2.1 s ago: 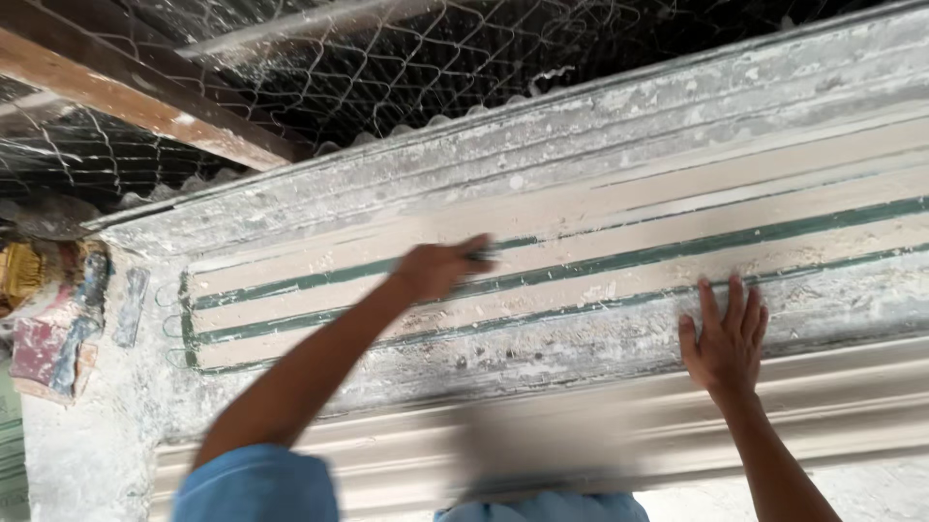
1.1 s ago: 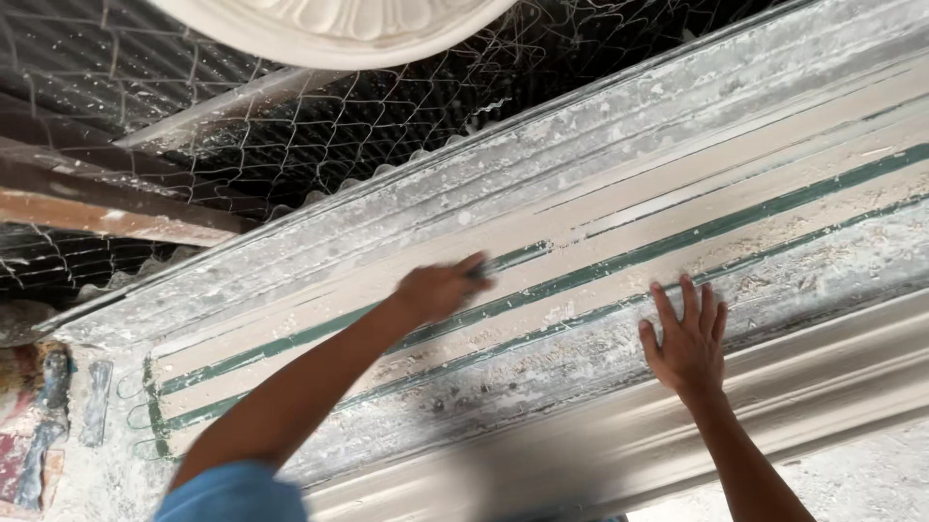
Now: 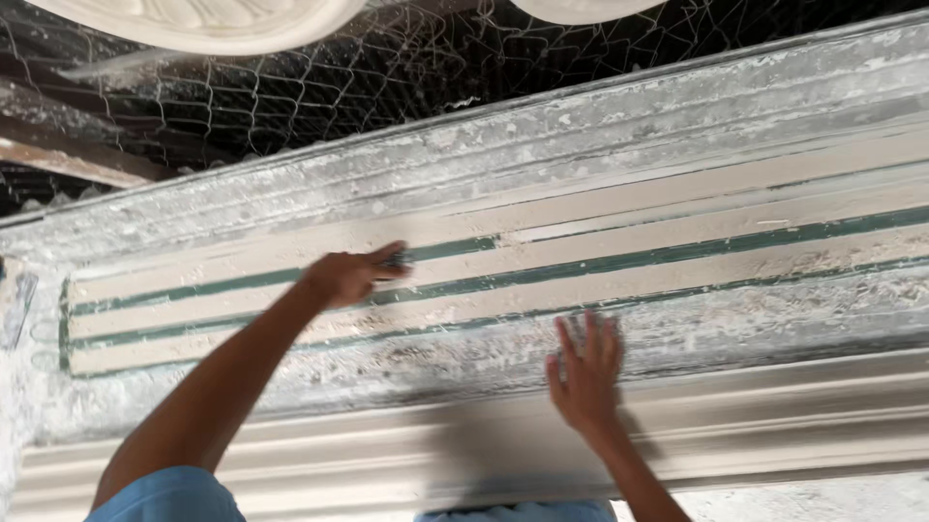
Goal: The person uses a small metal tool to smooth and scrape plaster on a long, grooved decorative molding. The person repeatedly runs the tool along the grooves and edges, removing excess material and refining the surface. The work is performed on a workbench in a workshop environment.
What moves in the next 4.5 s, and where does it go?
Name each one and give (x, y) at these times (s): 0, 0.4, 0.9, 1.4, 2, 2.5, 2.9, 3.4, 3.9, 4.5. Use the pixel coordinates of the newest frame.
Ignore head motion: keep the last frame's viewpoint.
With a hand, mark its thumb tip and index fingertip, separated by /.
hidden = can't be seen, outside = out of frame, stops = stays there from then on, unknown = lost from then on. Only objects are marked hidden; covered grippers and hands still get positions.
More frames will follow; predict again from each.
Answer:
small metal scraper with purple handle: (389, 261) (502, 238) (555, 232) (626, 207) (638, 213) (596, 220) (568, 227) (562, 222) (667, 209) (648, 218)
left hand: (377, 280)/(421, 270) (473, 259)/(515, 251) (528, 251)/(569, 254) (617, 228)/(639, 229) (606, 217)/(656, 229) (573, 240)/(618, 227) (547, 248)/(593, 240) (545, 247)/(585, 235) (638, 222)/(686, 221) (626, 231)/(673, 232)
right hand: (552, 353)/(562, 317) (730, 311)/(746, 278) (725, 312)/(738, 279) (726, 308)/(740, 275) (704, 310)/(726, 276) (916, 288)/outside (903, 291)/outside (897, 292)/outside (908, 293)/outside (903, 293)/(928, 256)

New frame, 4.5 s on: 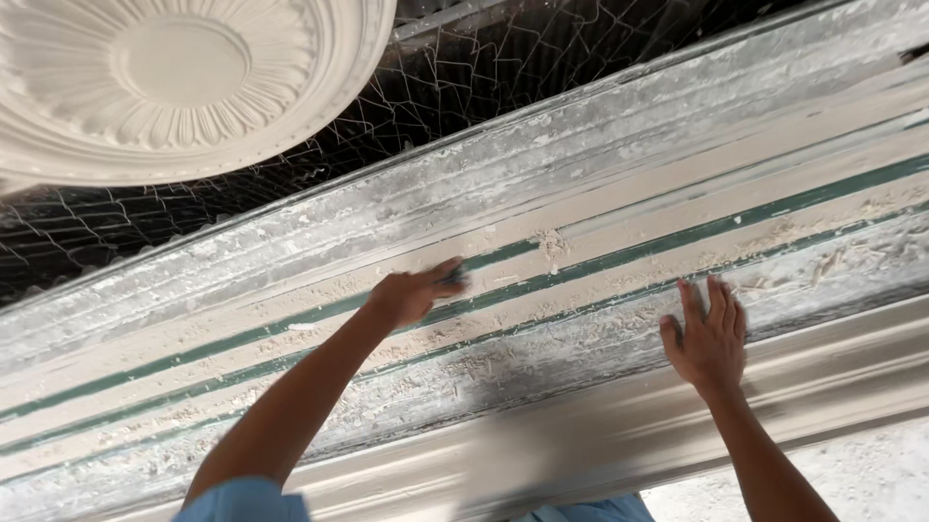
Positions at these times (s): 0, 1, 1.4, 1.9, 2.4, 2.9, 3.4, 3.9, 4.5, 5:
small metal scraper with purple handle: (449, 277) (508, 257) (595, 217) (611, 215) (518, 251) (509, 259) (492, 263) (547, 246) (706, 192) (608, 228)
left hand: (431, 291)/(473, 286) (486, 272)/(522, 274) (559, 237)/(596, 239) (576, 234)/(613, 234) (493, 271)/(531, 266) (489, 284)/(525, 271) (491, 283)/(529, 269) (528, 261)/(569, 251) (703, 218)/(720, 205) (584, 241)/(617, 246)
right hand: (668, 317)/(685, 280) (658, 319)/(673, 282) (658, 320)/(670, 285) (633, 329)/(647, 291) (865, 238)/(877, 201) (852, 248)/(865, 209) (854, 259)/(864, 219) (849, 259)/(862, 219) stops

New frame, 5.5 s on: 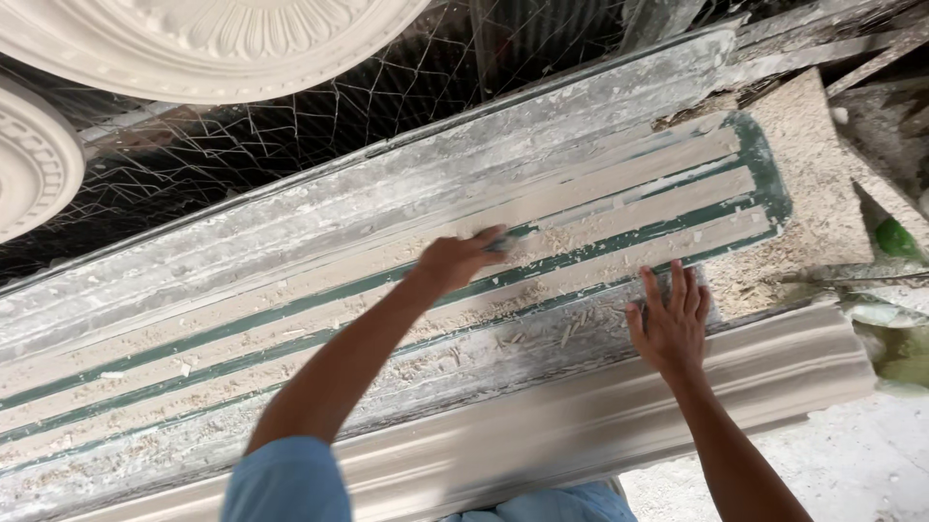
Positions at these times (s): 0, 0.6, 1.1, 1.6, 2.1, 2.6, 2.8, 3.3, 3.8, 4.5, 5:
small metal scraper with purple handle: (492, 242) (540, 227) (567, 224) (647, 194) (695, 176) (728, 184) (643, 278) (425, 489) outside outside outside
left hand: (472, 262)/(506, 259) (533, 251)/(552, 245) (560, 243)/(580, 240) (649, 215)/(665, 207) (683, 195)/(703, 192) (717, 205)/(742, 187) (634, 302)/(647, 258) (433, 503)/(440, 493) outside outside outside
right hand: (631, 305)/(647, 268) (632, 312)/(644, 276) (716, 284)/(725, 250) (708, 287)/(723, 250) (704, 290)/(715, 253) (701, 280)/(712, 245) (704, 272)/(716, 237) (554, 322)/(567, 318) outside outside outside

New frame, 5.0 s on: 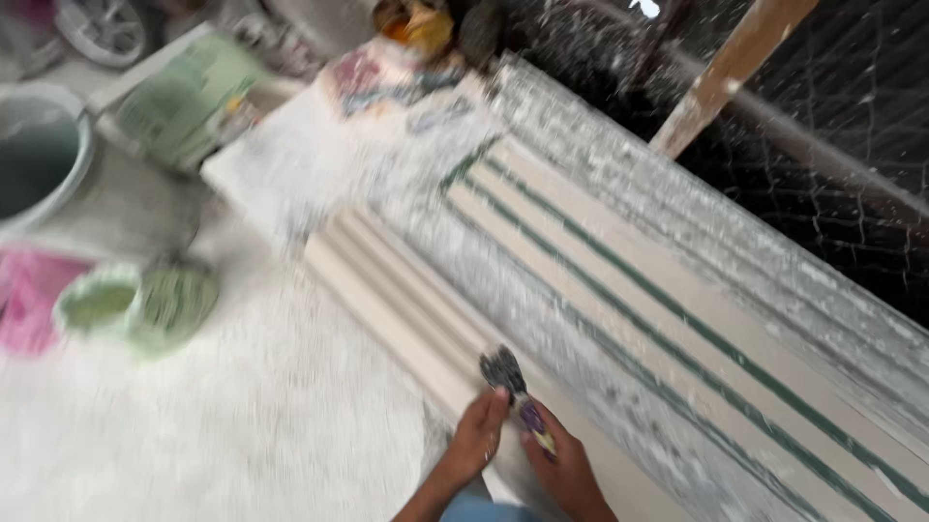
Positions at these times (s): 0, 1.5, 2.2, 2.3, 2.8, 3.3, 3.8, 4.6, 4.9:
small metal scraper with purple handle: (517, 394) (557, 247) (544, 237) (545, 242) (527, 223) (520, 214) (486, 269) (492, 188) (545, 231)
left hand: (504, 387)/(509, 405) (548, 259)/(553, 231) (531, 237)/(531, 218) (536, 239)/(535, 221) (522, 227)/(522, 206) (512, 224)/(518, 203) (533, 227)/(543, 206) (482, 196)/(501, 202) (529, 230)/(542, 236)
right hand: (525, 437)/(531, 406) (556, 255)/(562, 244) (539, 238)/(542, 223) (540, 246)/(542, 232) (529, 236)/(531, 227) (522, 221)/(525, 210) (523, 323)/(547, 295) (661, 442)/(687, 438) (659, 446)/(687, 443)

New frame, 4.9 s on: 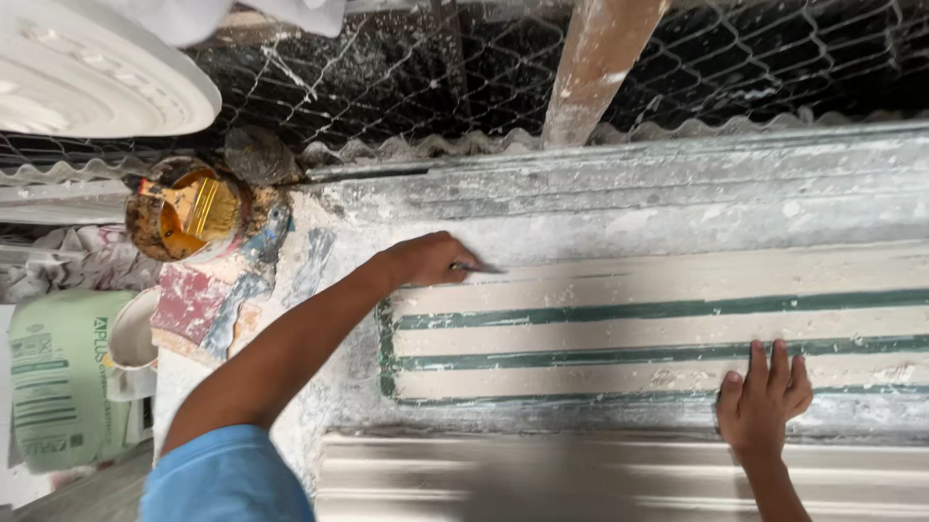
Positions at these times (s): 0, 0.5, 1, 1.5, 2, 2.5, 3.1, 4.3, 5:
small metal scraper with purple handle: (473, 267) (475, 276) (454, 283) (435, 281) (441, 284) (468, 272) (587, 259) (556, 271) (605, 260)
left hand: (459, 283)/(475, 272) (471, 284)/(499, 271) (415, 295)/(467, 293) (419, 300)/(463, 292) (423, 305)/(460, 297) (467, 288)/(489, 279) (579, 280)/(591, 281) (544, 285)/(571, 281) (595, 281)/(622, 275)
right hand: (734, 373)/(753, 345) (734, 374)/(752, 348) (732, 374)/(752, 345) (731, 372)/(749, 343) (727, 370)/(747, 342) (722, 366)/(742, 338) (728, 369)/(749, 340) (724, 369)/(745, 339) (684, 369)/(708, 336)

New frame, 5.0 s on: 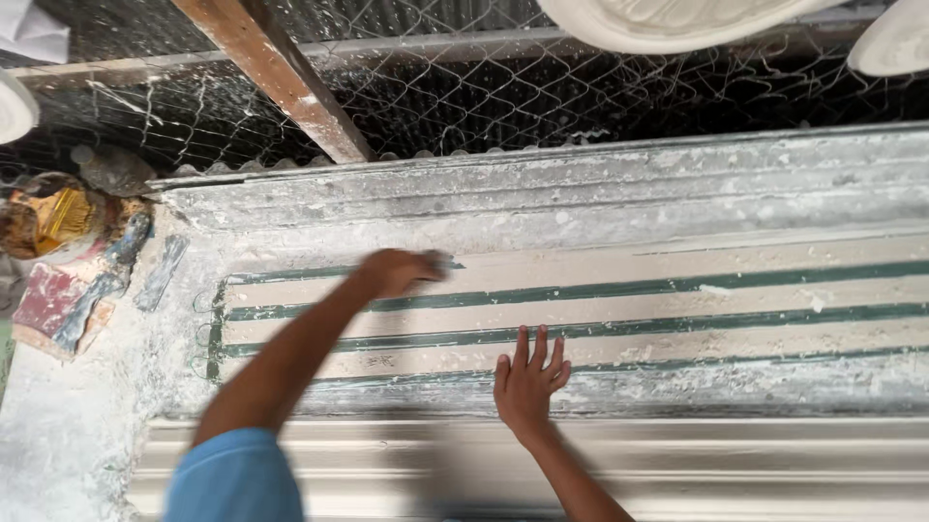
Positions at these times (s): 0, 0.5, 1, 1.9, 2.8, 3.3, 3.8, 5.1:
small metal scraper with purple handle: (434, 265) (442, 260) (499, 260) (506, 266) (521, 262) (525, 256) (461, 272) (592, 303)
long green grooved mold filled with plaster: (668, 307) (668, 307) (668, 307) (668, 307) (668, 307) (668, 307) (668, 307) (664, 353)
left hand: (425, 283)/(450, 278) (428, 272)/(460, 272) (489, 274)/(514, 276) (505, 280)/(511, 274) (513, 275)/(512, 261) (519, 275)/(538, 274) (454, 296)/(481, 278) (575, 320)/(588, 310)
right hand: (500, 361)/(520, 331) (669, 347)/(692, 320) (672, 352)/(689, 324) (672, 356)/(690, 328) (669, 359)/(685, 332) (664, 354)/(680, 328) (744, 272)/(757, 240) (820, 336)/(833, 313)

